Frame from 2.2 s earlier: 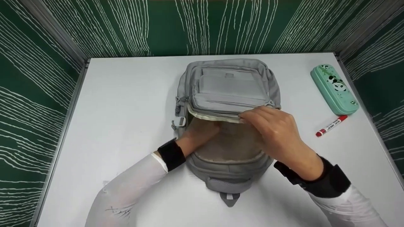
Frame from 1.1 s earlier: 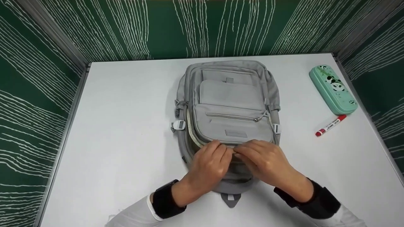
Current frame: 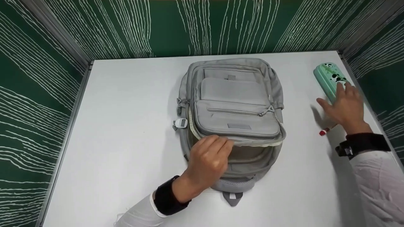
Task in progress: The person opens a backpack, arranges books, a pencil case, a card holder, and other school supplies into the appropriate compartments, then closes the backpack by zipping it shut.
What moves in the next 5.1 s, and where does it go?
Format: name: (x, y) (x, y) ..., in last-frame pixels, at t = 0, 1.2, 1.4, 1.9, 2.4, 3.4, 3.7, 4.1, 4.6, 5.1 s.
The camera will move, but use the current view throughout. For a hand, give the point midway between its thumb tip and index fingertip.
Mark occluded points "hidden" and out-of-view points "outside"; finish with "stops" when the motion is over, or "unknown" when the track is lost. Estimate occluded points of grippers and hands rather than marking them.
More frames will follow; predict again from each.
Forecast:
mint green panda pencil case: (334, 84) (333, 69) (330, 69) (319, 102) (257, 162) hidden hidden hidden hidden hidden
left hand: (234, 141) (235, 136) (235, 134) (237, 126) (238, 121) (238, 136) (236, 140) (235, 150) (236, 157) (201, 103)
right hand: (336, 90) (347, 77) (346, 80) (332, 112) (281, 160) unknown

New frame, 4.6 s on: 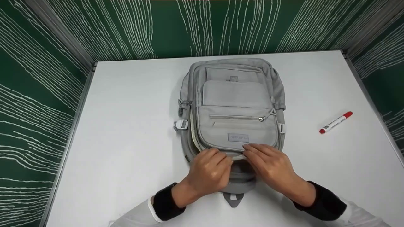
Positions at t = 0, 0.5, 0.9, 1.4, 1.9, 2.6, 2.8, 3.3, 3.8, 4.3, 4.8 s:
left hand: (236, 158) (201, 103) (198, 102) (198, 109) (198, 108) (194, 126) (195, 135) (201, 161) (218, 177) (245, 184) (243, 181)
right hand: (254, 152) (252, 157) (253, 157) (253, 158) (252, 156) (251, 157) (251, 157) (250, 157) (250, 157) (249, 157) (242, 167)

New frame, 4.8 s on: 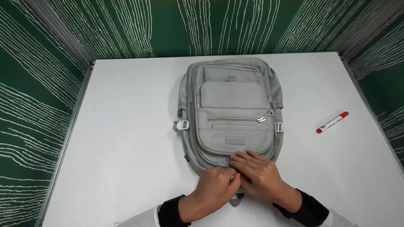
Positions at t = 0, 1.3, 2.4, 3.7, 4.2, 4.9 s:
left hand: (241, 179) (227, 162) (227, 163) (223, 164) (225, 163) (230, 151)
right hand: (241, 165) (249, 172) (292, 151) (292, 97) (289, 92) (280, 95)

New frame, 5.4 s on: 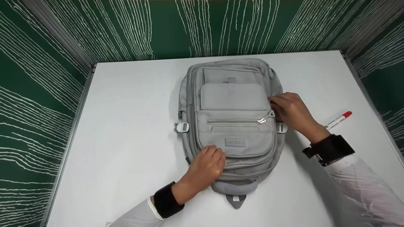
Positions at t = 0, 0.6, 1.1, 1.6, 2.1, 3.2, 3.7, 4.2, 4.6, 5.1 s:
left hand: (230, 153) (229, 152) (228, 151) (228, 151) (228, 151) (229, 150) (229, 151) (247, 169) (247, 167) (241, 166)
right hand: (278, 101) (293, 113) (293, 130) (294, 144) (289, 159) (253, 171) (239, 173) (244, 176) (249, 169) (263, 150)

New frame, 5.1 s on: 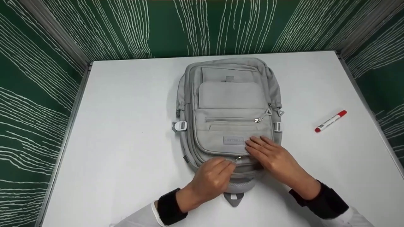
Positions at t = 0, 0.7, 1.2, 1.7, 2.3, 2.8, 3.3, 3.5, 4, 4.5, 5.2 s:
red and white marker: (331, 121) (331, 121) (331, 121) (331, 121) (331, 121) (331, 121) (331, 121) (331, 121) (331, 121) (329, 114) (308, 120)
left hand: (239, 164) (207, 157) (192, 140) (192, 121) (192, 110) (229, 137) (230, 130) (230, 126) (230, 125) (228, 125) (227, 122)
right hand: (260, 148) (262, 146) (263, 146) (265, 146) (265, 146) (268, 139) (271, 130) (285, 123) (326, 119) (336, 128) (315, 125)

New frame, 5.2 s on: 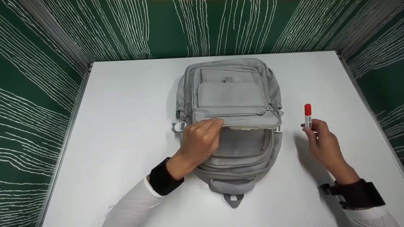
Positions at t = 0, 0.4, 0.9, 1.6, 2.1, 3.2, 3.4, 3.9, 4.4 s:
red and white marker: (308, 121) (271, 138) hidden hidden hidden hidden hidden hidden hidden
left hand: (227, 123) (228, 122) (228, 123) (230, 128) (228, 129) (229, 142) (223, 135) (196, 109) (198, 116)
right hand: (315, 125) (289, 136) (266, 128) unknown

